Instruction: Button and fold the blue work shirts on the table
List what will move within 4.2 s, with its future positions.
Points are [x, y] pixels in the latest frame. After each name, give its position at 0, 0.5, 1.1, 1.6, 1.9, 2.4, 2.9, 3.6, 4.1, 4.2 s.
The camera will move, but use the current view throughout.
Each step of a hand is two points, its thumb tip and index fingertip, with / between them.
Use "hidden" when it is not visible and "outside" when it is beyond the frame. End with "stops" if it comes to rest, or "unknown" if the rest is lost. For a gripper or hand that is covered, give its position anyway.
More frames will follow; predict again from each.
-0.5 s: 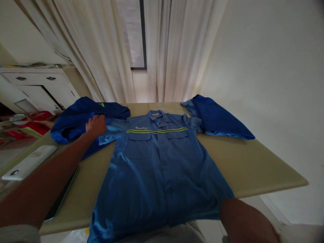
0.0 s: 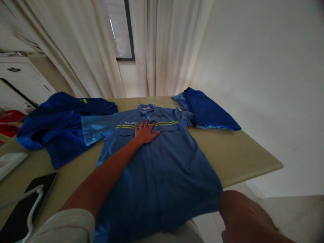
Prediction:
blue work shirt with yellow chest stripes: [153, 154] [150, 149] [151, 146] stops
left hand: [160, 131]/[155, 123] [144, 123]/[146, 121] [147, 131]/[152, 129] stops

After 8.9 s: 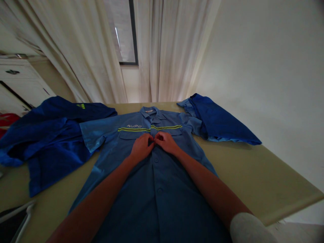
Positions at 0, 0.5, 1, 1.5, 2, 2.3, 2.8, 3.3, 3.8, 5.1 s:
blue work shirt with yellow chest stripes: [155, 164] [155, 163] [155, 163] [155, 166] [156, 165] [156, 169] [158, 174] [156, 168] [155, 166] [154, 164]
left hand: [153, 142]/[153, 141] [152, 142]/[153, 141] [154, 141]/[154, 141] [155, 141]/[154, 141] [154, 141]/[154, 139] [154, 143]/[155, 139] [153, 172]/[154, 155] [152, 173]/[153, 156] [153, 152]/[152, 149] unknown
right hand: [155, 140]/[155, 141] [155, 139]/[155, 141] [155, 139]/[156, 140] [157, 137]/[157, 138] [217, 175]/[222, 172] [229, 212]/[230, 202] [204, 139]/[205, 140] [187, 123]/[187, 116] [181, 135]/[178, 133] [177, 137]/[174, 136]

